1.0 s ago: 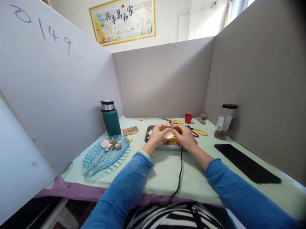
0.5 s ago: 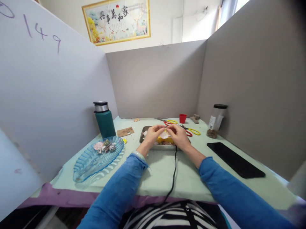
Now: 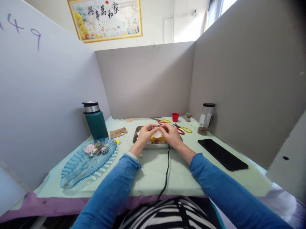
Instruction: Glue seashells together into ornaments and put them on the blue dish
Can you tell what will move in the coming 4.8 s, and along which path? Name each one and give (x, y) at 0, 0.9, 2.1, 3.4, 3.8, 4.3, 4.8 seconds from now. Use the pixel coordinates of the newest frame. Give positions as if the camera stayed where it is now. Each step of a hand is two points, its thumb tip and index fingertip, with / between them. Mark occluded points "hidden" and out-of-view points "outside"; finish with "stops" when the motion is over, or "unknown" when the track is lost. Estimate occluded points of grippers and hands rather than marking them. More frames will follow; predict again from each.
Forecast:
white and purple-striped seashell ornament: (157, 133) (160, 127) (158, 131) stops

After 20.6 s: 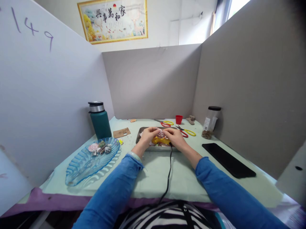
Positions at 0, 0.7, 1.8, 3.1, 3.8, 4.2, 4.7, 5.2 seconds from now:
right hand: (163, 131)/(161, 133) (163, 131)/(161, 134) (163, 131)/(162, 134) (164, 131)/(163, 135) (164, 130)/(163, 133) (166, 129)/(165, 132) (162, 130)/(160, 130) (160, 134)/(157, 129)

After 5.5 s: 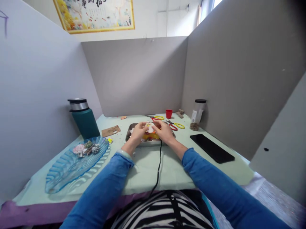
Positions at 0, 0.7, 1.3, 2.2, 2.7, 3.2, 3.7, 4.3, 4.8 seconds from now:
right hand: (153, 126)/(152, 123) (155, 124)/(154, 124) (154, 126)/(154, 128) (154, 126)/(154, 128) (152, 126)/(153, 130) (153, 125)/(154, 129) (152, 126)/(153, 130) (151, 127)/(152, 130) (153, 124)/(154, 128)

